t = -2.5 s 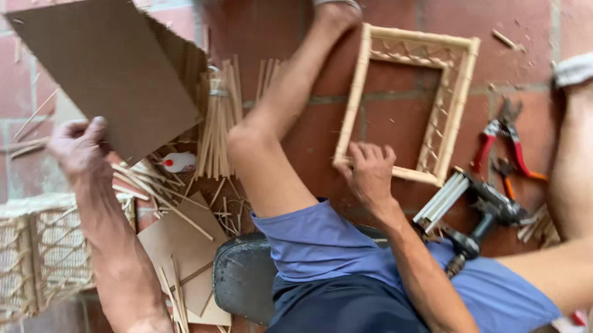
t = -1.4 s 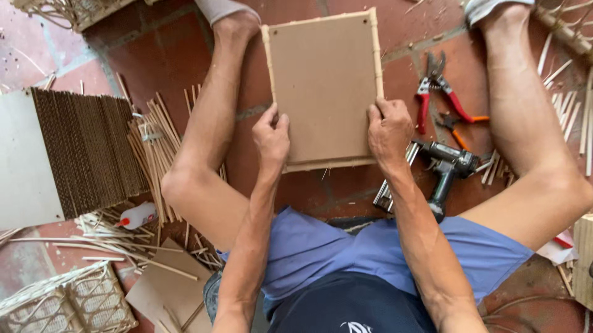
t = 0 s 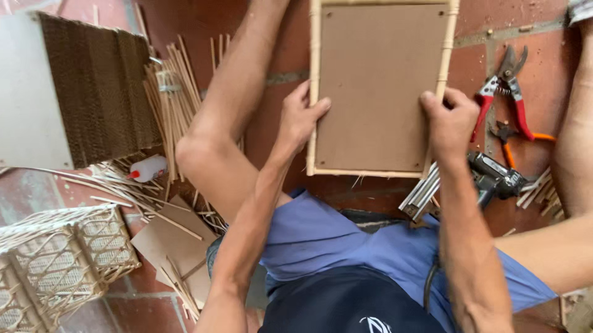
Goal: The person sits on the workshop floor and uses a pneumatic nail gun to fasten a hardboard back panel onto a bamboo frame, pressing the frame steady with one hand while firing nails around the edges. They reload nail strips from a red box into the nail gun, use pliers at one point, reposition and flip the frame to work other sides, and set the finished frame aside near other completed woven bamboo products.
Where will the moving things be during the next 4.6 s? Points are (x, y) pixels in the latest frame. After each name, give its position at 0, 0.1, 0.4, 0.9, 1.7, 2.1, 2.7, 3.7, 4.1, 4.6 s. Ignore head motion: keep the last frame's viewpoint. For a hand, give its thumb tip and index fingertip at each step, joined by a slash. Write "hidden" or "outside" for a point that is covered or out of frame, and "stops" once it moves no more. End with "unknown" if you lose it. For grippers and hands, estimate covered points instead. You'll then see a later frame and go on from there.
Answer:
brown hardboard panel: (378, 88) (370, 89) (370, 91) (362, 99) (363, 98) (363, 101) (360, 106) stops
rectangular bamboo frame: (378, 88) (370, 89) (371, 88) (362, 98) stops
thin bamboo strip: hidden hidden hidden hidden hidden hidden hidden hidden (353, 27) (363, 36)
left hand: (326, 99)/(322, 78) (322, 105)/(318, 83) (322, 112)/(320, 91) (346, 108)/(333, 78) (376, 108)/(357, 73) (371, 108)/(354, 74) (372, 73)/(371, 47) (381, 53)/(375, 34) (374, 53)/(373, 25) (368, 35)/(373, 27)
right hand: (425, 95)/(430, 89) (418, 100)/(438, 86) (358, 109)/(387, 65) (363, 112)/(378, 82) (362, 14)/(372, 27) (400, 36)/(397, 62) (417, 113)/(412, 129) unknown

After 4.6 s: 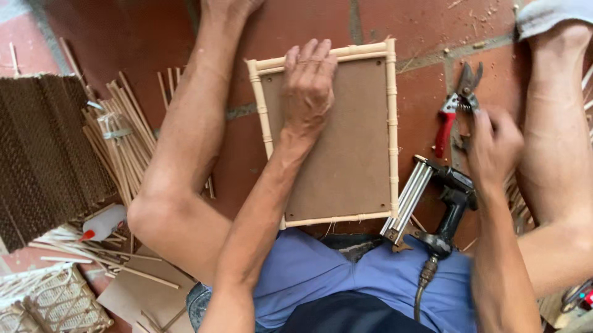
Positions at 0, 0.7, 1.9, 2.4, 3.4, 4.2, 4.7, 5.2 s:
thin bamboo strip: (322, 63) (321, 62) (322, 58) (323, 59) (323, 62) (314, 99) stops
black pneumatic nail gun: (439, 202) (444, 200) (428, 108) (413, 116) (450, 181) (358, 138) (353, 146) (295, 140)
left hand: (328, 62)/(331, 53) (337, 59)/(336, 45) (334, 65)/(360, 45) (333, 62)/(353, 44) (316, 58)/(327, 36) (315, 137)/(325, 143) (315, 158)/(332, 156) (273, 179)/(275, 161)
right hand: (481, 114)/(473, 121) (455, 191)/(447, 193) (421, 116)/(415, 93) (403, 125)/(399, 97) (427, 181)/(438, 170) (355, 220)/(354, 187) (325, 272)/(325, 265) (586, 309)/(580, 304)

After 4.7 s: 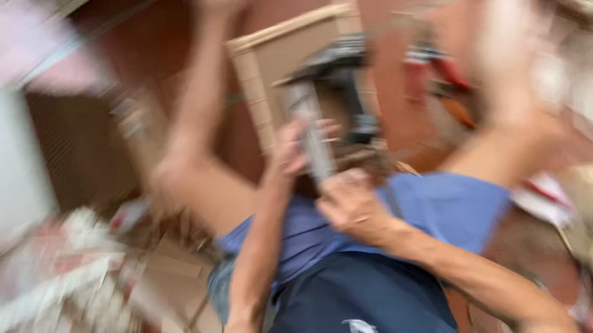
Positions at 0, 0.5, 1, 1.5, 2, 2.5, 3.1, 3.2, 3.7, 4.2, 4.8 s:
black pneumatic nail gun: (332, 97) (276, 108) (269, 116) (254, 111) (242, 108) (261, 114) (325, 120) (328, 118) (333, 113) stops
red cardboard box tray without lid: (540, 201) (540, 201) (526, 222) stops
red and white nail box with lid: outside outside outside outside outside outside outside outside (564, 227) (394, 245) (424, 191)
white cardboard flap: (551, 193) (551, 193) (548, 212) (553, 225) (565, 216) stops
left hand: (303, 119)/(321, 119) (270, 147)/(271, 132) (277, 165)/(284, 157) (255, 154)/(257, 154) (243, 147)/(247, 149) (337, 99)/(328, 101) (580, 51)/(535, 44) outside/(549, 40) (411, 148)/(419, 161) (363, 197)/(394, 224) (394, 178)/(417, 166)
right hand: (324, 208)/(323, 201) outside (541, 232)/(539, 224) (559, 240)/(562, 242) outside outside outside outside (524, 249)/(559, 236) (414, 243)/(412, 229) (422, 193)/(453, 161)

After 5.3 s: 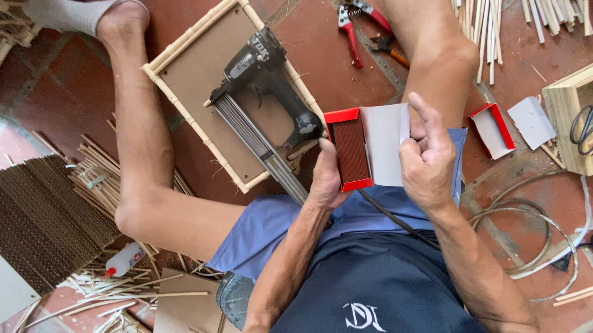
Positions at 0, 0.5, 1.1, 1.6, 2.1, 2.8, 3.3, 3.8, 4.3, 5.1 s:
red cardboard box tray without lid: (492, 132) (492, 132) (492, 132) (492, 132) (488, 126) (325, 138) (329, 115) (336, 113) (342, 114) (348, 77)
red and white nail box with lid: (357, 148) (353, 153) (333, 141) (330, 143) (325, 142) (360, 110) (329, 119) (339, 118) (340, 120) (306, 81)
stack of copper-coloured nail strips: (350, 151) (344, 153) (327, 142) (327, 146) (320, 147) hidden hidden hidden hidden hidden
left hand: (329, 141)/(358, 131) (351, 156)/(357, 134) (335, 144)/(341, 129) (312, 145)/(334, 124) (340, 152)/(330, 127) (309, 129)/(338, 117) (302, 126)/(337, 104) (316, 122)/(350, 106) (315, 113)/(344, 97) (363, 104)/(337, 71)
right hand: (408, 143)/(414, 98) (402, 129)/(418, 96) (339, 172)/(364, 124) (335, 173)/(352, 130) (479, 140)/(500, 132) (337, 147)/(344, 116) (327, 148)/(343, 106) (335, 146)/(351, 107) (354, 141)/(356, 102) (362, 110)/(327, 97)

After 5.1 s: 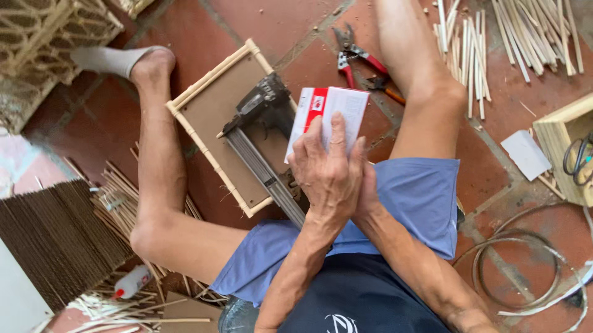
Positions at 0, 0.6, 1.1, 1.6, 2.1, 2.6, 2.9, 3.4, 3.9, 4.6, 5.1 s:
red cardboard box tray without lid: (347, 118) (395, 147) (407, 162) (404, 164) (435, 160) (466, 160) (503, 151) (512, 161) (514, 154) hidden hidden
red and white nail box with lid: (310, 120) (358, 150) (376, 165) (440, 235) (424, 250) (413, 291) (341, 261) (289, 214) (329, 170) (469, 124) (424, 137)
stack of copper-coloured nail strips: hidden hidden hidden (399, 164) (430, 162) (458, 160) (500, 150) (510, 160) (514, 153) hidden hidden
left hand: (361, 143)/(336, 115) (382, 138)/(367, 106) (395, 146)/(389, 134) (402, 270)/(412, 265) (405, 308)/(406, 298) outside/(380, 328) (300, 275)/(296, 268) (249, 220)/(245, 219) (297, 171)/(290, 138) (318, 174)/(321, 161) (347, 159)/(337, 122)
right hand: (361, 147)/(329, 134) (417, 148)/(382, 131) (421, 163)/(394, 151) (426, 170)/(381, 161) (457, 173)/(413, 151) (450, 185)/(435, 156) (492, 169)/(488, 143) (506, 171)/(511, 154) (522, 168)/(538, 157) (484, 134)/(475, 130) (429, 116)/(425, 110)

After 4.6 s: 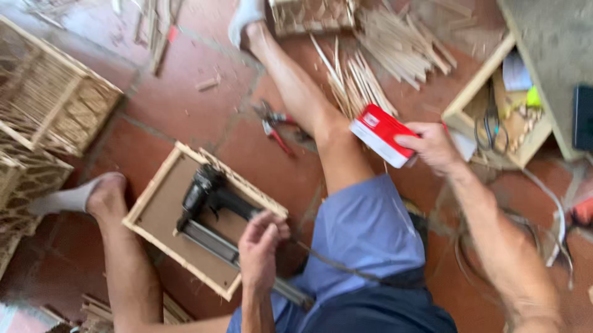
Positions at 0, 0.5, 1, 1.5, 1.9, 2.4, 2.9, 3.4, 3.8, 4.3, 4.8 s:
red cardboard box tray without lid: hidden hidden hidden hidden (441, 151) (436, 148) (418, 156) (361, 215) (353, 208) (373, 213) (432, 143)
red and white nail box with lid: (385, 135) (355, 159) (282, 166) outside hidden hidden hidden hidden hidden hidden hidden
stack of copper-coloured nail strips: hidden hidden hidden hidden (442, 151) (438, 149) (408, 174) (360, 216) (352, 209) (375, 213) (431, 143)
left hand: (273, 226)/(272, 212) (289, 203)/(271, 175) (257, 197)/(254, 171) outside (150, 264)/(151, 242) (262, 228)/(269, 212) (335, 197)/(346, 190) (316, 197)/(356, 191) (299, 201)/(344, 187) (343, 193)/(374, 198) (190, 266)/(195, 252)
right hand: (398, 139)/(392, 138) (349, 141)/(346, 137) (293, 138)/(293, 133) (364, 104)/(364, 98) (441, 171)/(462, 154) (427, 162)/(448, 150) (420, 168)/(419, 157) (384, 229)/(348, 181) (381, 209)/(375, 174) (374, 233)/(371, 197) (418, 147)/(440, 133)

